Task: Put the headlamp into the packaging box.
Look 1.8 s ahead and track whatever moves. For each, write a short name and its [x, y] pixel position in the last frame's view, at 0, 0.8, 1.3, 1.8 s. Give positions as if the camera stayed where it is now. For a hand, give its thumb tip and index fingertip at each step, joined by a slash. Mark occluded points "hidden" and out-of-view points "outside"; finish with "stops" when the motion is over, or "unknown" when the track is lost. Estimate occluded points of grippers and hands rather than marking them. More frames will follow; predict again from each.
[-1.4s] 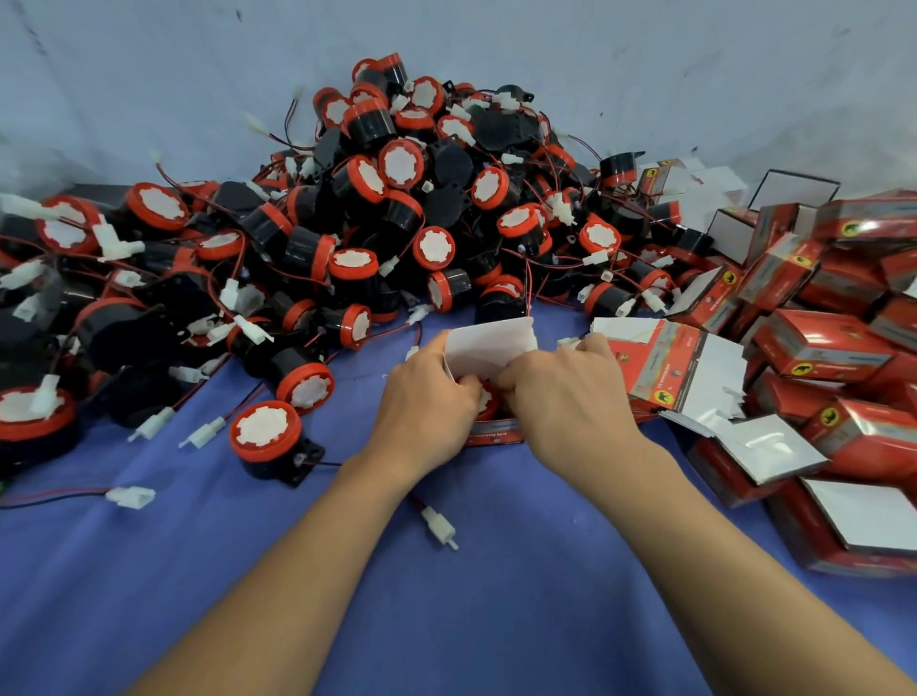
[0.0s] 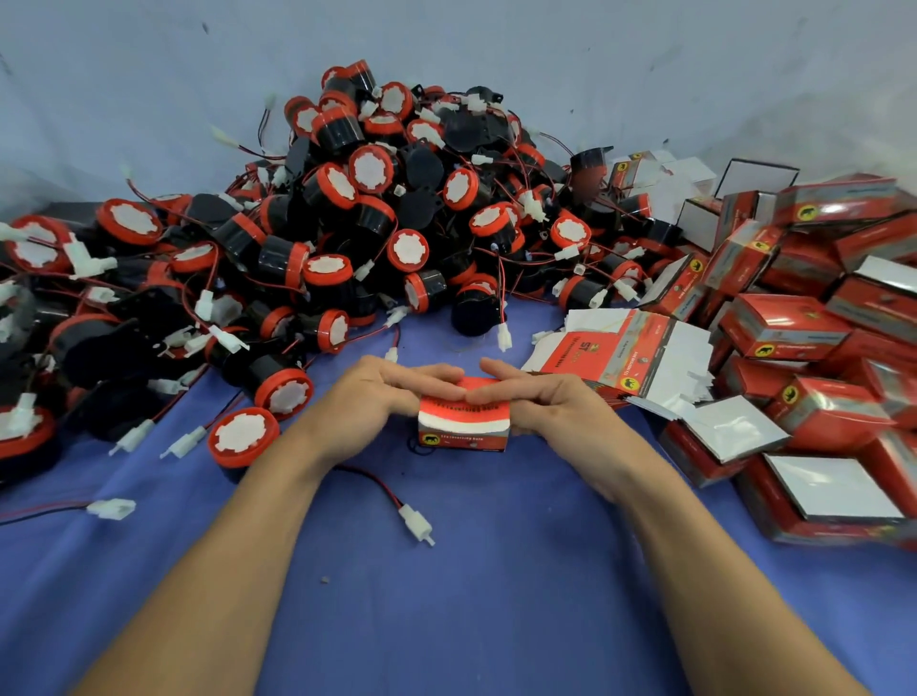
left hand: [425, 411]/[467, 393] [447, 404]/[468, 384] [439, 431]/[468, 386] [462, 403]/[430, 340]
right hand: [500, 414]/[462, 395] [492, 409]/[475, 396] [497, 426]/[472, 389] [494, 405]/[495, 434]

